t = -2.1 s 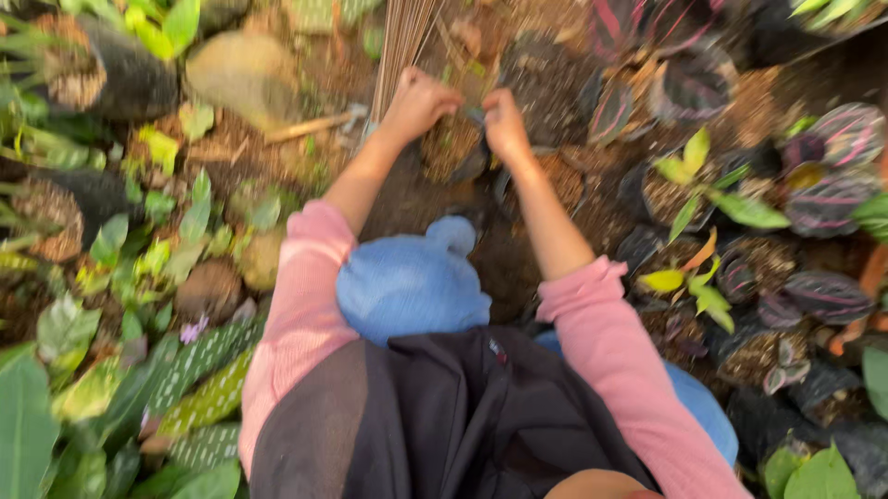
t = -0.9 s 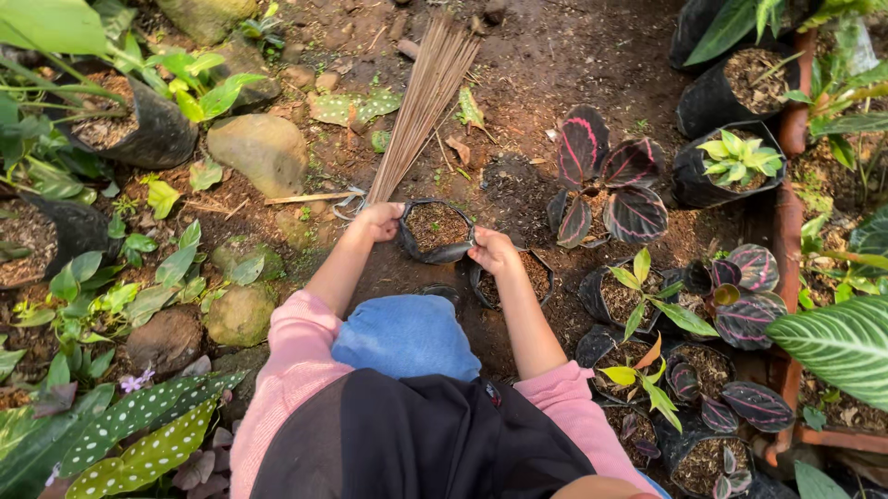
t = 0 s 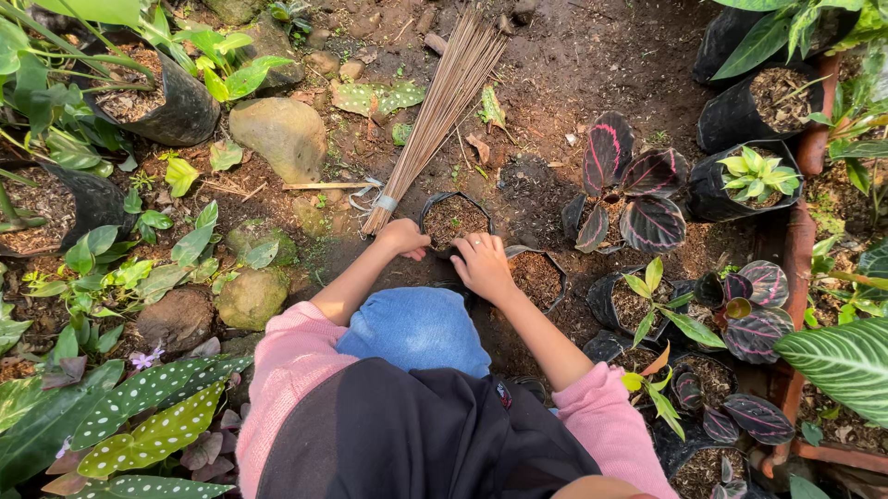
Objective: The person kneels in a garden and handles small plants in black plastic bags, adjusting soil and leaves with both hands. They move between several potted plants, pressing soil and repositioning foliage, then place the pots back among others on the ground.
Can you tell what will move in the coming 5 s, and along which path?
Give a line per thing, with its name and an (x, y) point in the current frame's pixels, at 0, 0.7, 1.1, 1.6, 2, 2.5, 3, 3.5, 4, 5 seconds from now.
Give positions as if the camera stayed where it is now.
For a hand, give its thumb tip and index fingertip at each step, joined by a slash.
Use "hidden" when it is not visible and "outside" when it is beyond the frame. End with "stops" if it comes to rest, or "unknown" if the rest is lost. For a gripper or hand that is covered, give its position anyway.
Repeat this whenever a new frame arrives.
left hand: (433, 240)/(424, 250) (430, 236)/(437, 243) (428, 230)/(419, 236) (425, 222)/(421, 221) (432, 219)/(435, 221) (432, 204)/(428, 204) (437, 191)/(443, 198) (451, 181)/(445, 199) (461, 196)/(461, 189) (470, 176)/(459, 173)
right hand: (454, 258)/(456, 243) (449, 267)/(449, 265) (453, 253)/(469, 245) (482, 238)/(485, 237) (496, 238)/(489, 238) (497, 218)/(495, 224) (505, 218)/(494, 219) (487, 201)/(485, 205) (482, 204)/(478, 203) (460, 188)/(459, 195)

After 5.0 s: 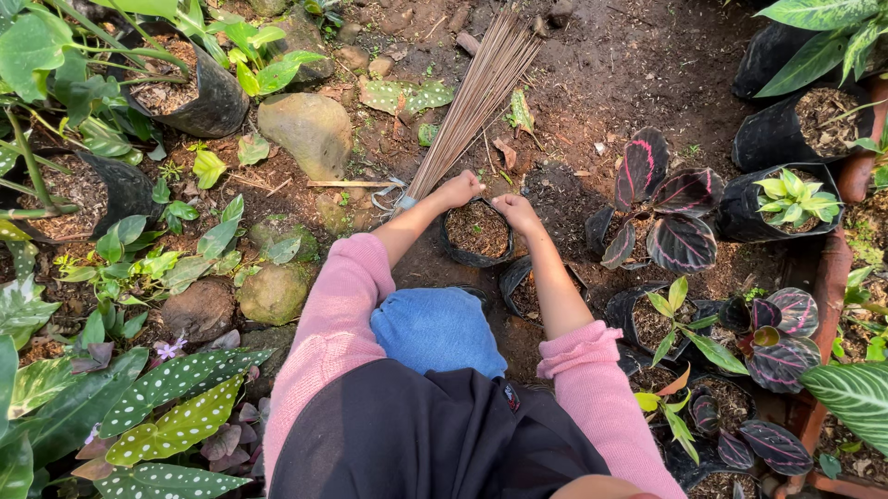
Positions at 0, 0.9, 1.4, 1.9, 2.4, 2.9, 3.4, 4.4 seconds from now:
left hand: (495, 181)/(484, 177) (480, 199)/(480, 195) (460, 196)/(458, 196) (460, 203)/(468, 194) (470, 271)/(469, 258) (460, 260)/(463, 259) (461, 275)/(462, 275) (442, 243)/(431, 235)
right hand: (484, 193)/(483, 200) (491, 205)/(494, 199) (501, 231)/(504, 227) (541, 212)/(536, 204) (506, 256)/(501, 247) (496, 257)/(502, 260) (495, 239)/(506, 240) (489, 242)/(495, 244)

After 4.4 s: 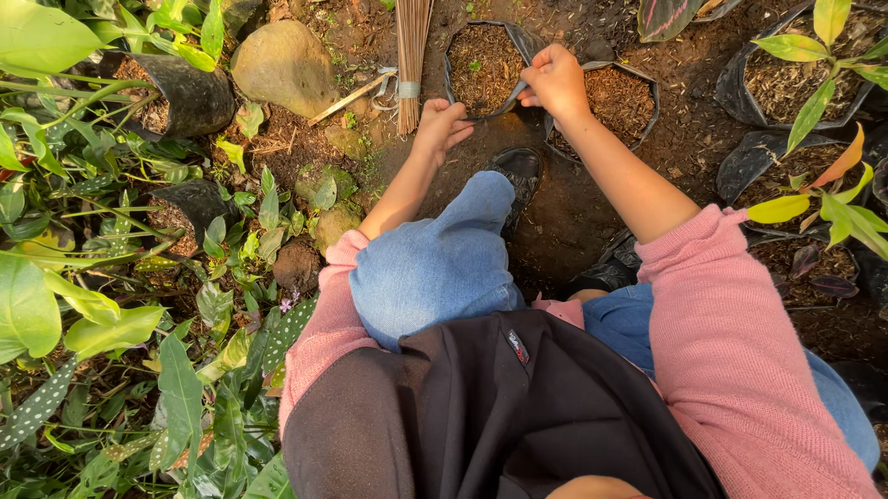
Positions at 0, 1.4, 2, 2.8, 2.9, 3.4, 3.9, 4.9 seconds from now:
left hand: (467, 99)/(455, 95) (487, 113)/(479, 112) (491, 120)/(484, 107) (453, 79)/(437, 71) (455, 82)/(440, 74) (442, 84)/(447, 76) (437, 55)/(428, 47) (448, 38)/(446, 36)
right hand: (520, 66)/(530, 64) (505, 103)/(512, 101) (511, 101)/(514, 96) (533, 58)/(526, 69) (535, 57)/(530, 61) (541, 47)/(537, 45) (534, 37)/(530, 41) (510, 34)/(506, 4)

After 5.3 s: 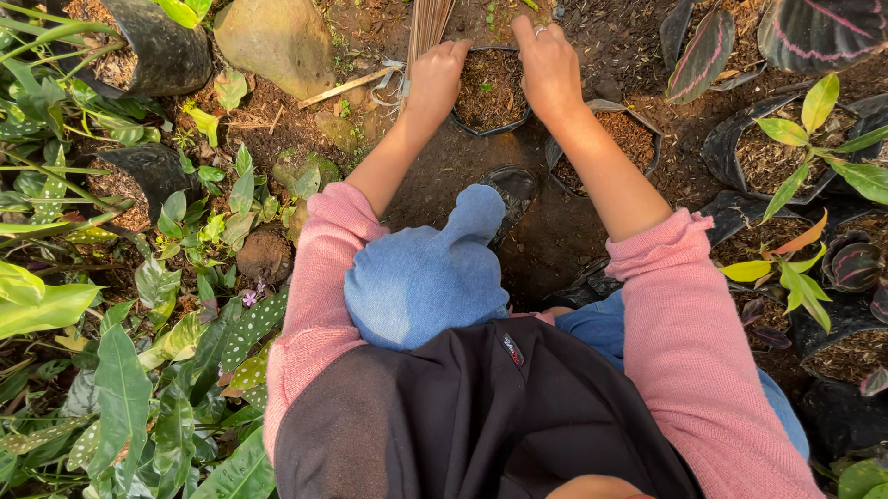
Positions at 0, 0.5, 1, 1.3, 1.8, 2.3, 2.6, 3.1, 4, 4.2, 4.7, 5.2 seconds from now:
left hand: (453, 56)/(472, 33) (460, 58)/(476, 33) (466, 132)/(463, 121) (473, 129)/(467, 118) (484, 138)/(477, 130) (481, 130)/(466, 113) (466, 105)/(460, 107) (464, 111)/(454, 107) (434, 67)/(446, 61) (435, 75)/(439, 62) (452, 108)/(451, 106) (455, 121)/(457, 114)
right hand: (533, 56)/(523, 35) (536, 57)/(521, 34) (509, 134)/(507, 130) (510, 138)/(516, 128) (513, 133)/(512, 127) (488, 141)/(493, 134) (480, 140)/(488, 131) (475, 135)/(480, 132) (475, 138)/(478, 134) (469, 141)/(477, 134) (473, 134)/(472, 130) (464, 135)/(465, 131)

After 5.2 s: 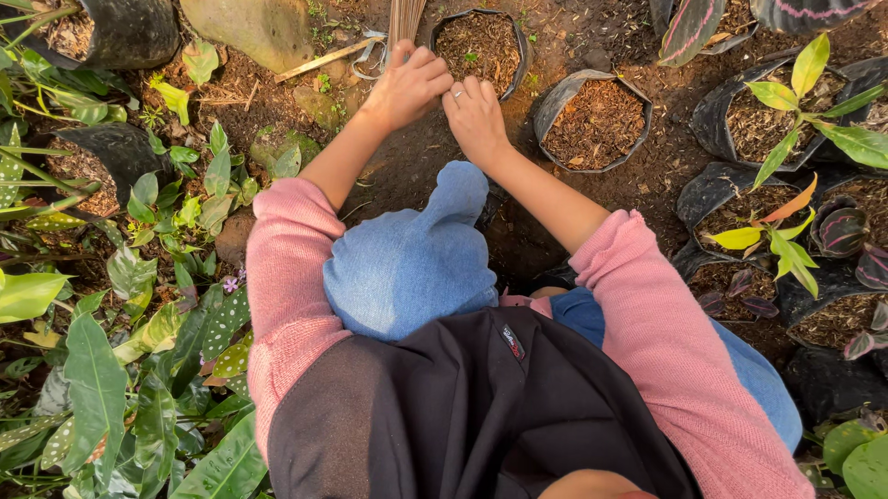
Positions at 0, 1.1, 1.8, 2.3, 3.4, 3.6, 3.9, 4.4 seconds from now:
left hand: (440, 94)/(442, 86) (479, 117)/(468, 111) (486, 113)/(470, 108) (494, 108)/(481, 103) (451, 26)/(430, 3) (446, 25)/(430, 14) (437, 22)/(431, 8) (438, 24)/(431, 14)
right hand: (450, 108)/(451, 104) (509, 93)/(508, 81) (503, 101)/(500, 84) (501, 52)/(523, 49) (457, 8)/outside (452, 8)/outside (463, 3)/outside (454, 8)/outside

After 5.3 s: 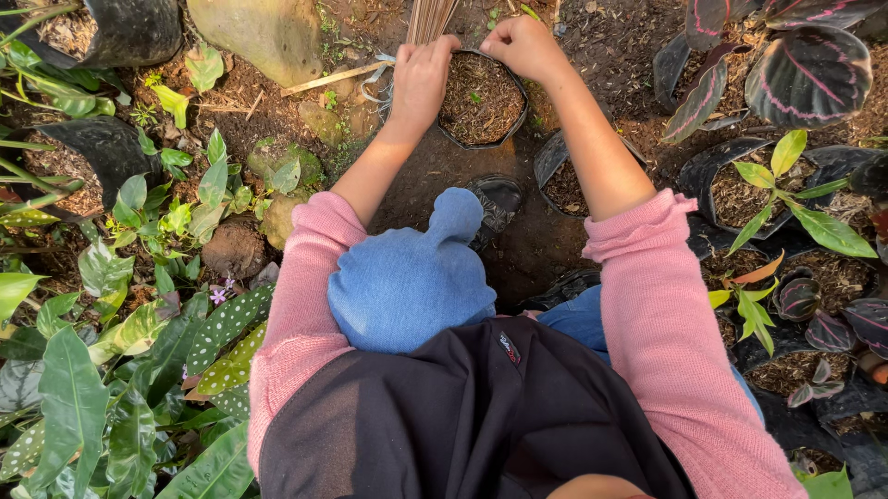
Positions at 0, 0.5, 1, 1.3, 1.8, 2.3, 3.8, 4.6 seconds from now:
black plastic planting bag with soil and a tiny sprout: (480, 98) (477, 97) (476, 95) (475, 107) (464, 103) (460, 97) (463, 98) (460, 106)
left hand: (455, 52)/(457, 40) (452, 71)/(428, 51) (444, 79)/(427, 79) (449, 135)/(444, 152) (445, 154)/(436, 144) (442, 150)/(437, 143) (408, 116)/(416, 113) (421, 101)/(440, 79)
right hand: (477, 43)/(484, 43) (499, 74)/(518, 57) (515, 95)/(535, 85) (499, 57)/(501, 40) (471, 150)/(478, 137) (463, 153)/(464, 147) (435, 153)/(441, 144) (491, 109)/(497, 81)

